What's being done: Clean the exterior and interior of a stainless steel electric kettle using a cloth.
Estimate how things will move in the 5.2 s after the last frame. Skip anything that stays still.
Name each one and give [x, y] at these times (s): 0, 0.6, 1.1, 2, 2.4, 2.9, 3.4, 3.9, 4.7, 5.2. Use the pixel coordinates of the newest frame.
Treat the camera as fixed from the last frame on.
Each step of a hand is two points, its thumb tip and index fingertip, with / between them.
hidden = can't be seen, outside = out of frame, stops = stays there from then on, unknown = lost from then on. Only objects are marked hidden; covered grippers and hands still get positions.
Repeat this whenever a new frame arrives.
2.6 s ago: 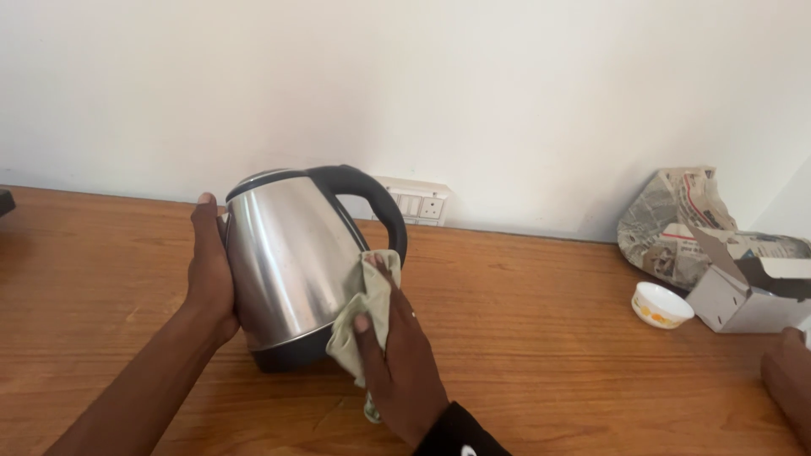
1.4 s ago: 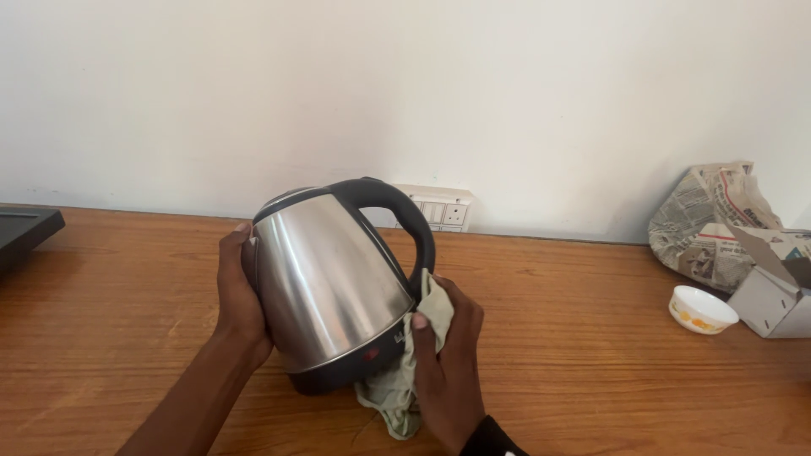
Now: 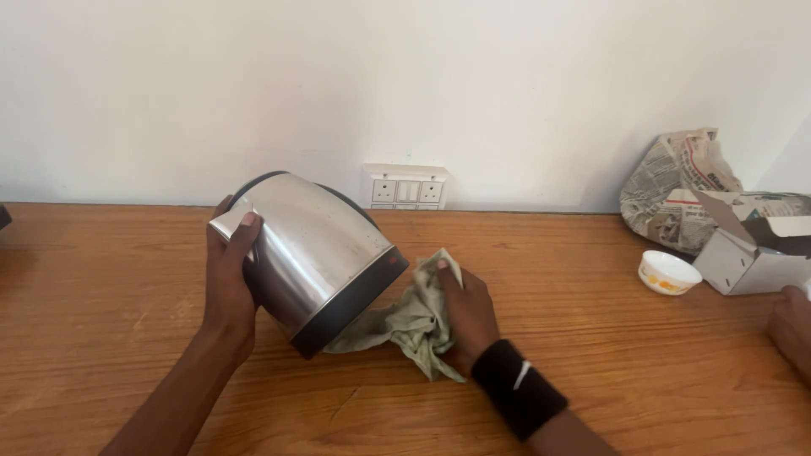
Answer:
stainless steel electric kettle with black handle and base: [312, 261] [326, 268] [315, 269] [324, 275] [329, 275] [332, 277] [330, 279] [312, 269] [345, 281] [312, 271]
pale green cloth: [418, 319] [419, 317] [390, 283] [417, 292] [422, 290] [424, 289] [423, 293] [385, 268] [429, 293] [366, 293]
left hand: [251, 217]/[233, 200] [257, 225]/[239, 195] [264, 215]/[243, 201] [246, 226]/[246, 196] [254, 228]/[250, 195] [263, 226]/[250, 194] [257, 228]/[248, 198] [248, 222]/[248, 219] [285, 229]/[258, 213] [271, 225]/[248, 210]
right hand: [441, 265]/[426, 279] [422, 287]/[426, 242] [394, 321]/[380, 304] [404, 295]/[401, 260] [411, 308]/[404, 258] [413, 307]/[404, 257] [419, 304]/[405, 264] [395, 327]/[375, 281] [449, 274]/[430, 253] [387, 359]/[371, 343]

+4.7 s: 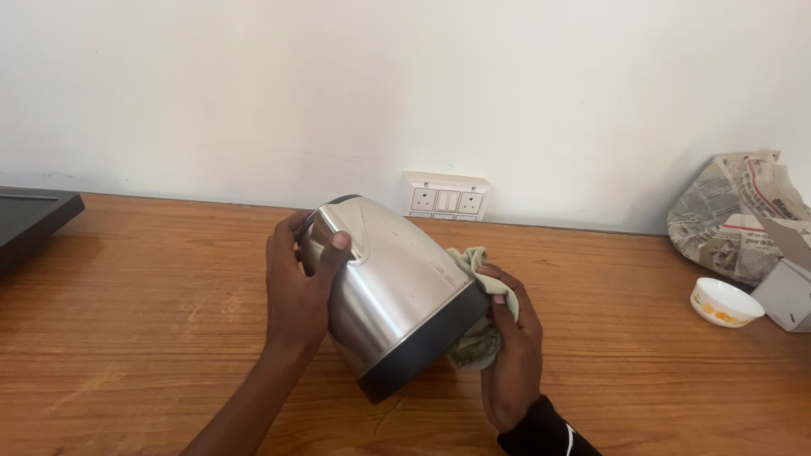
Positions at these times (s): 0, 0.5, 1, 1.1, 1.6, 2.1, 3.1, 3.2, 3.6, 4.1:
stainless steel electric kettle with black handle and base: [395, 291] [362, 279] [375, 282] [371, 277] [371, 277] [373, 283] [363, 293] [356, 282] [358, 287] [377, 299]
pale green cloth: [479, 309] [427, 308] [471, 279] [458, 282] [463, 274] [479, 281] [445, 328] [421, 353] [439, 314] [482, 301]
left hand: [342, 237]/[311, 218] [328, 232]/[301, 215] [310, 222]/[300, 220] [315, 221]/[297, 220] [324, 228]/[304, 231] [312, 225]/[297, 215] [321, 220]/[319, 222] [324, 221]/[319, 221] [315, 220]/[310, 223] [312, 217]/[314, 224]
right hand: [501, 291]/[481, 268] [448, 378]/[432, 360] [483, 304]/[466, 262] [472, 326]/[445, 295] [442, 311]/[463, 257] [438, 312]/[475, 244] [437, 345]/[432, 328] [392, 413]/[400, 383] [422, 345]/[433, 302] [487, 288]/[478, 263]

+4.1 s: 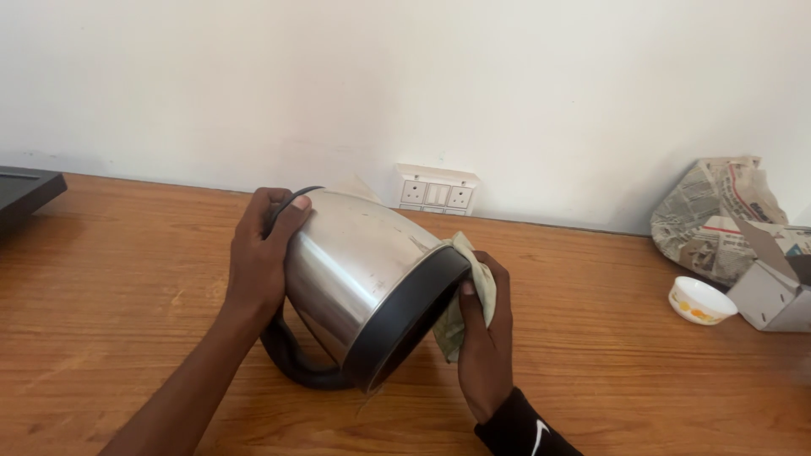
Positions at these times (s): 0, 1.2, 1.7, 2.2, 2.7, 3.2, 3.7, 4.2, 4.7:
stainless steel electric kettle with black handle and base: [362, 284] [362, 267] [368, 300] [372, 284] [369, 299] [369, 282] [367, 311] [379, 305] [381, 306]
pale green cloth: [466, 289] [359, 332] [422, 279] [365, 351] [446, 263] [355, 325] [418, 273] [443, 266] [445, 268]
left hand: [300, 199]/[302, 206] [322, 226]/[321, 240] [326, 224]/[326, 237] [303, 227]/[311, 241] [302, 226]/[309, 246] [309, 235]/[317, 260] [308, 223]/[313, 232] [345, 234]/[356, 224] [300, 304]/[328, 239]
right hand: [472, 276]/[464, 252] [354, 372]/[351, 339] [427, 296]/[419, 264] [385, 412]/[367, 396] [451, 293]/[457, 254] [353, 353]/[319, 333] [430, 298]/[421, 241] [451, 280]/[445, 231] [451, 284]/[449, 234]

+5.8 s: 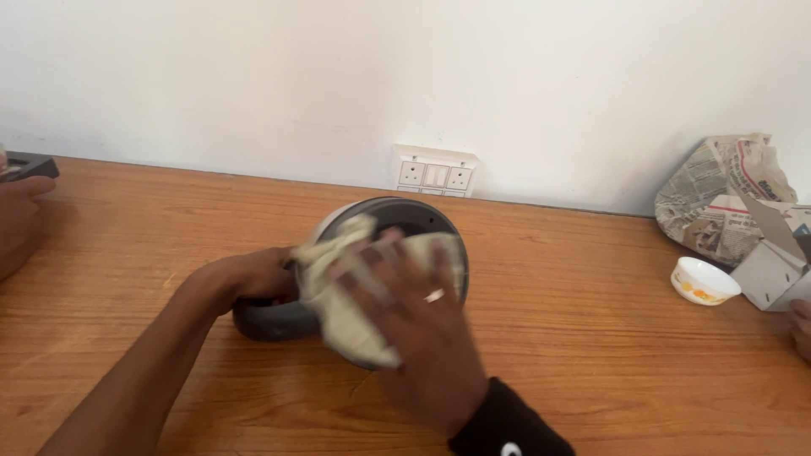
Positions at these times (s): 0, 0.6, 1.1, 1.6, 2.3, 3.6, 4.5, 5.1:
stainless steel electric kettle with black handle and base: [380, 266] [366, 302] [385, 291] [367, 287] [383, 282] [354, 229] [372, 218] [352, 227]
pale green cloth: [360, 289] [403, 255] [428, 240] [402, 245] [437, 234] [452, 239] [402, 255] [419, 295]
left hand: [304, 293]/[318, 274] [307, 292]/[333, 238] [349, 222]/[341, 229] [330, 204]/[342, 225] [329, 202]/[343, 223] [272, 176]/[292, 200] [296, 182]/[311, 236] [271, 180]/[274, 237]
right hand: [376, 320]/[356, 255] [387, 293]/[388, 219] [421, 274]/[429, 201] [412, 291]/[394, 223] [452, 267]/[441, 197] [475, 254]/[473, 210] [357, 338]/[336, 259] [412, 288]/[426, 223]

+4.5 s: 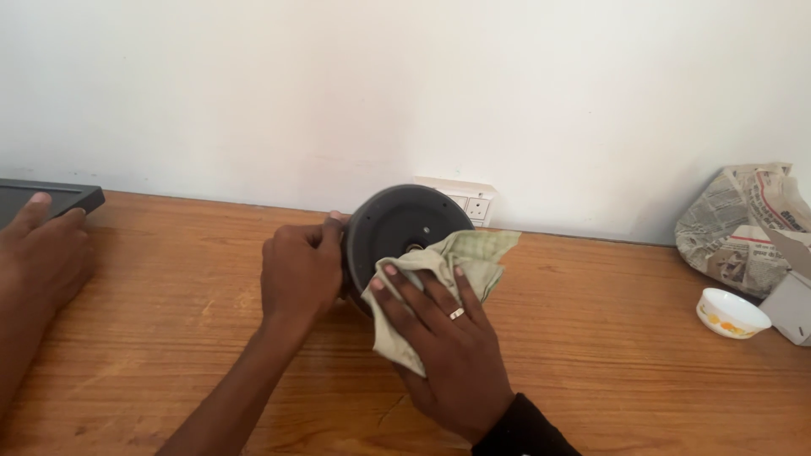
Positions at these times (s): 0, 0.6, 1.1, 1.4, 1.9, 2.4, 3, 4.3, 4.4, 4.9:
stainless steel electric kettle with black handle and base: [403, 246] [382, 254] [402, 264] [436, 299] [409, 258] [414, 265] [414, 260] [401, 252] [400, 247] [426, 317]
pale green cloth: [433, 281] [448, 319] [448, 348] [529, 260] [371, 317] [367, 331] [371, 318] [417, 300] [388, 311] [447, 282]
left hand: [335, 213]/[346, 262] [311, 211]/[311, 264] [330, 215]/[341, 257] [376, 228]/[375, 260] [342, 218]/[344, 259] [351, 216]/[346, 262] [350, 218]/[349, 265] [336, 215]/[342, 265] [330, 214]/[340, 258] [422, 261]/[413, 271]
right hand: [391, 360]/[374, 284] [442, 313]/[454, 251] [438, 349]/[434, 322] [533, 277]/[531, 256] [391, 352]/[389, 278] [384, 375]/[371, 296] [390, 359]/[386, 274] [426, 330]/[435, 270] [395, 369]/[397, 279] [457, 273]/[468, 238]

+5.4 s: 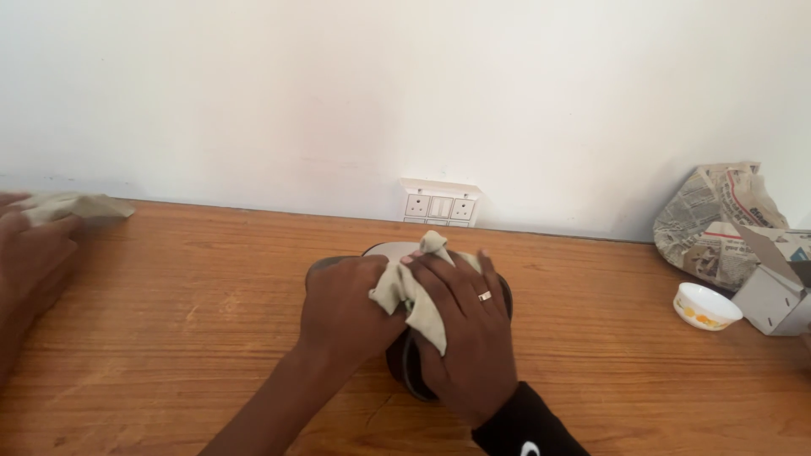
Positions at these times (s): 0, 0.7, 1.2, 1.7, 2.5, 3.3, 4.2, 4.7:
stainless steel electric kettle with black handle and base: [413, 309] [410, 299] [369, 240] [423, 263] [413, 304] [382, 248] [398, 282] [387, 271]
pale green cloth: [418, 289] [466, 267] [375, 298] [372, 315] [458, 297] [363, 317] [416, 295] [385, 327]
left hand: [411, 291]/[387, 297] [361, 234]/[355, 275] [292, 220]/[313, 257] [351, 231]/[348, 276] [380, 247]/[377, 268] [306, 223]/[315, 267] [359, 233]/[351, 279] [323, 226]/[332, 267]
right hand: [413, 315]/[412, 261] [461, 279]/[478, 240] [379, 348]/[383, 271] [367, 340]/[381, 266] [472, 271]/[483, 246] [363, 357]/[354, 291] [411, 316]/[437, 249] [376, 365]/[385, 316]

